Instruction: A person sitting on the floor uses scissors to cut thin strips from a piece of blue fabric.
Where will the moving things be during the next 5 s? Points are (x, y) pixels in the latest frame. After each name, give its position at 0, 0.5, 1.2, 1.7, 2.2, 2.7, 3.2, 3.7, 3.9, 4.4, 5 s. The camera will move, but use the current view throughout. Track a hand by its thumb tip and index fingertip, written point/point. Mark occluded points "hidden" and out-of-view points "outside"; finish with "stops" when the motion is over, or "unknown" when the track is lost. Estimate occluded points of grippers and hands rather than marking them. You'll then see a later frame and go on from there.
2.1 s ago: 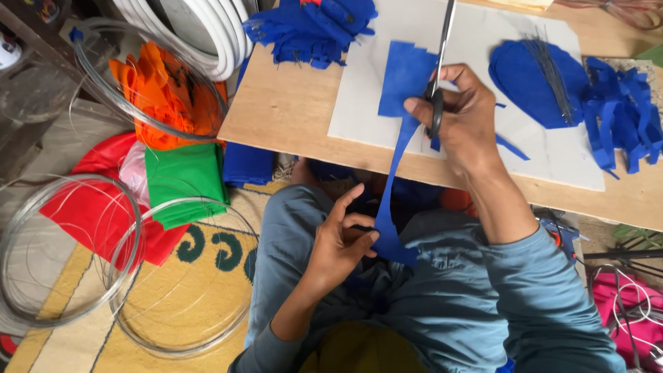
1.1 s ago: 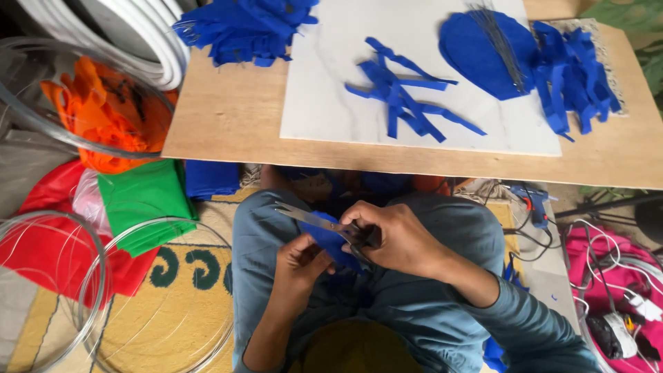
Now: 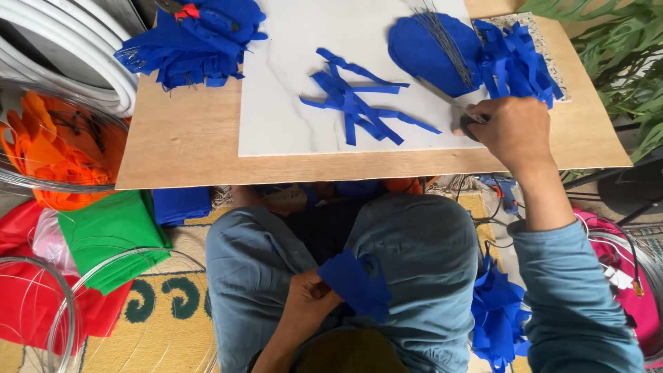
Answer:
blue fabric piece: (357, 283) (373, 286) (523, 289) (512, 306) hidden hidden hidden hidden hidden hidden hidden
blue fabric strip: (347, 107) (347, 107) (347, 107) (347, 107) (347, 107) (350, 105) (372, 50) (402, 14) (393, 2) (378, 61) (356, 98)
left hand: (347, 292)/(350, 282) (363, 295)/(370, 277) (373, 289)/(376, 271) (360, 277)/(363, 266) (352, 269)/(357, 261) (359, 272)/(364, 264) (360, 270)/(366, 262) (326, 211)/(331, 200) (300, 169)/(305, 156) (331, 113)/(333, 96) (333, 115)/(336, 98)
right hand: (466, 128)/(474, 106) (469, 124)/(465, 108) (520, 287)/(520, 268) (512, 326)/(542, 294) (426, 169)/(425, 147) (389, 132)/(385, 130) (393, 0)/outside outside outside (385, 48)/(379, 46) (462, 78)/(451, 69)

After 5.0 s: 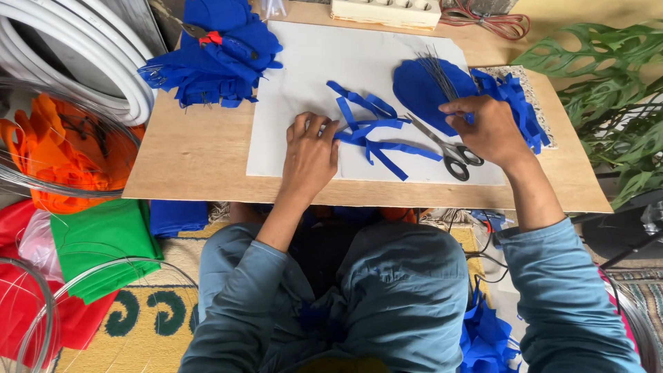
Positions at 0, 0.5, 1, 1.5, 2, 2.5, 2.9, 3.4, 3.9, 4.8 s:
blue fabric strip: (357, 130) (357, 130) (393, 111) (395, 105) (392, 102) (367, 128) (367, 128) (367, 128) (367, 128) (394, 121)
blue fabric strip with pointed tip: (359, 99) (365, 101) (404, 88) (404, 79) (402, 72) (385, 68) (359, 67) (348, 113) (332, 110) (332, 100)
left hand: (334, 142)/(337, 126) (335, 143)/(338, 130) (335, 143)/(332, 136) (328, 141)/(331, 133) (330, 140)/(332, 129) (328, 138)/(330, 122) (330, 127)/(351, 124) (330, 107)/(335, 104) (328, 104)/(321, 86) (392, 150)/(391, 125)
right hand: (453, 121)/(443, 112) (416, 119)/(410, 113) (446, 71)/(434, 65) (443, 56)/(432, 48) (437, 45)/(422, 40) (427, 28)/(423, 21) (406, 34)/(402, 26) (370, 150)/(372, 158) (411, 141)/(404, 127) (419, 110)/(427, 100)

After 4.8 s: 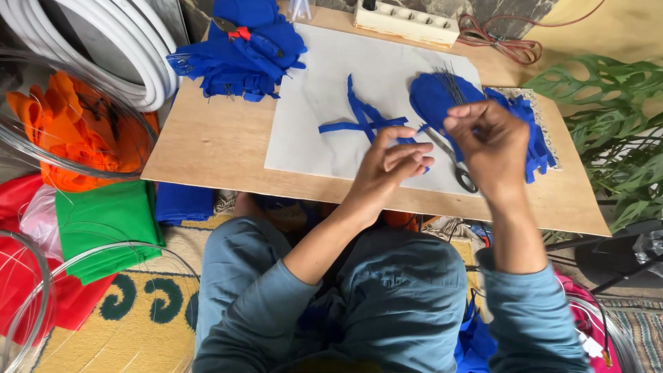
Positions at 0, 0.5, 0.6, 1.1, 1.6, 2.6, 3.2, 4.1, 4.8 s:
black-handled scissors: (456, 166) (456, 166) (456, 166) (456, 166) (457, 160) (420, 229) (412, 218) (415, 219) (418, 219)
blue fabric strip: (423, 130) (418, 146) (413, 142) (407, 135) (387, 154) (400, 173) (404, 187) stops
left hand: (418, 157)/(416, 133) (412, 127)/(423, 112) (410, 128)/(423, 109) (406, 155)/(424, 114) (381, 153)/(383, 138) (396, 177)/(401, 146) (401, 191)/(403, 155) stops
right hand: (445, 122)/(453, 113) (424, 169)/(432, 160) (419, 175)/(429, 163) (405, 193)/(418, 176) (470, 180)/(467, 160) (398, 248)/(413, 212) (389, 243)/(410, 216) (394, 243)/(414, 220) (396, 241)/(414, 221)

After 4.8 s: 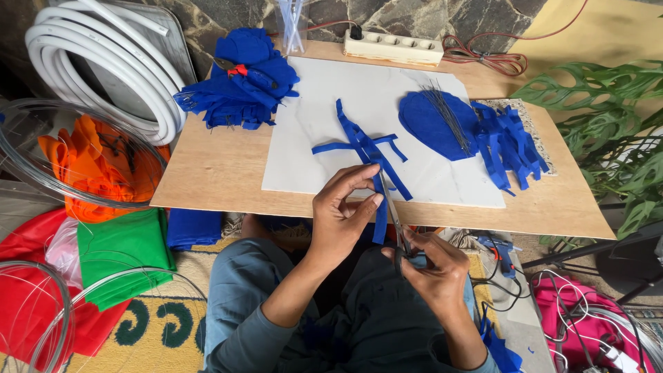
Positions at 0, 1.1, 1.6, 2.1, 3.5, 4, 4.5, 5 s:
black-handled scissors: (398, 228) (441, 165) (436, 169) stops
blue fabric strip: (380, 199) (323, 118) (308, 155) stops
blue fabric strip with pointed tip: (350, 128) (350, 128) (350, 128) (350, 128) (350, 128) (350, 128) (339, 140) (339, 128)
blue fabric strip: hidden (376, 172) (373, 180) (371, 150) (320, 172) stops
straight blue fabric strip: (393, 175) (393, 175) (393, 175) hidden (358, 153) (358, 189) (366, 183) (353, 179)
bent blue fabric strip: (358, 145) (358, 145) (358, 145) (358, 145) (358, 145) (358, 145) (343, 148) (340, 140)
left hand: (383, 201)/(378, 168) (317, 119)/(310, 90) (320, 162)/(316, 148) (352, 168)/(367, 177) (300, 149)/(294, 133) (299, 150)/(295, 136) (304, 150)/(299, 136) (299, 154)/(301, 149)
right hand: (389, 253)/(405, 233) (458, 183)/(451, 176) (373, 192)/(377, 180) (374, 166)/(373, 157) (371, 165)/(374, 161) (363, 170)/(362, 168) (361, 154)/(362, 143) (353, 146)/(361, 144)

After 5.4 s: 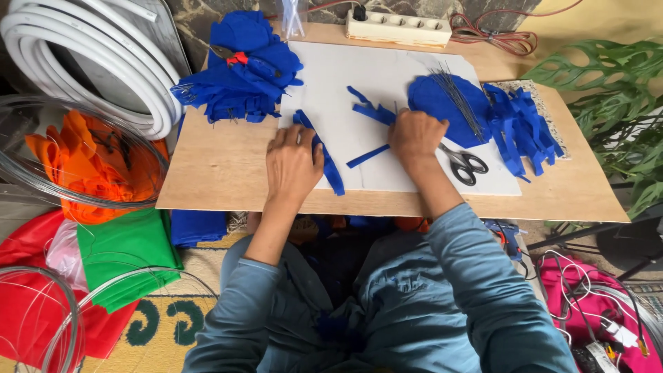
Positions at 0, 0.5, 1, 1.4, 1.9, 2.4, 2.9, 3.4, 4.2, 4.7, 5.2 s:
black-handled scissors: (455, 157) (455, 157) (472, 164) (533, 191) (419, 286) (406, 283) (404, 281) (402, 278) (400, 280) stops
blue fabric strip with pointed tip: (373, 110) (387, 117) stops
blue fabric strip: (329, 166) (329, 155) (337, 141) (371, 178) (382, 243) (385, 255) (386, 255) stops
straight blue fabric strip: (373, 153) (388, 153) stops
bent blue fabric strip: (386, 114) (422, 138) stops
left hand: (317, 147)/(313, 136) (309, 121)/(297, 118) (322, 113)/(321, 104) (364, 164)/(363, 154) (381, 231)/(377, 217) (387, 242)/(378, 223) (390, 243)/(377, 224) (391, 246)/(375, 224) (390, 246)/(368, 216) stops
right hand: (396, 127)/(404, 123) (490, 155)/(485, 152) (476, 184)/(469, 166) (521, 207)/(529, 177) (415, 302)/(407, 272) (396, 304)/(400, 276) (392, 304)/(397, 275) (393, 300)/(397, 277) (393, 303)/(395, 278) (392, 303)/(396, 281) (393, 305)/(395, 284)

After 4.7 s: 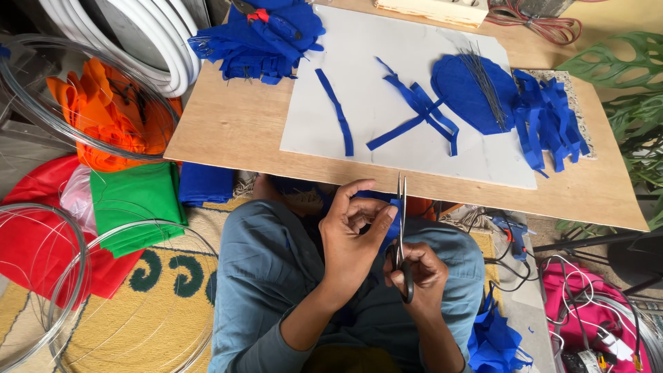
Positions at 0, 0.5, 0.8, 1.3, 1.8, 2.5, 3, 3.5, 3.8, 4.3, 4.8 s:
black-handled scissors: (401, 243) (401, 245) (399, 248) (397, 248) (397, 249) (399, 247) (400, 247) (399, 250) (398, 251) (398, 254) (395, 258)
blue fabric strip: (392, 220) (391, 218) (386, 211) (384, 207) (385, 210) (386, 210) (387, 212) (383, 214) (381, 213) (371, 211) (365, 212)
left hand: (394, 214)/(375, 183) (392, 214)/(373, 180) (387, 213)/(367, 176) (384, 212)/(356, 168) (385, 215)/(360, 175) (387, 217)/(363, 173) (387, 218)/(363, 175) (381, 214)/(351, 167) (380, 215)/(348, 167) (372, 208)/(338, 160) (369, 205)/(333, 159)
right hand: (391, 273)/(397, 253) (392, 275)/(396, 257) (391, 279)/(397, 259) (390, 281)/(396, 258) (391, 282)/(395, 255) (391, 278)/(395, 255) (391, 278)/(395, 256) (392, 282)/(398, 260) (392, 284)/(396, 261) (393, 289)/(397, 261) (391, 294)/(395, 266)

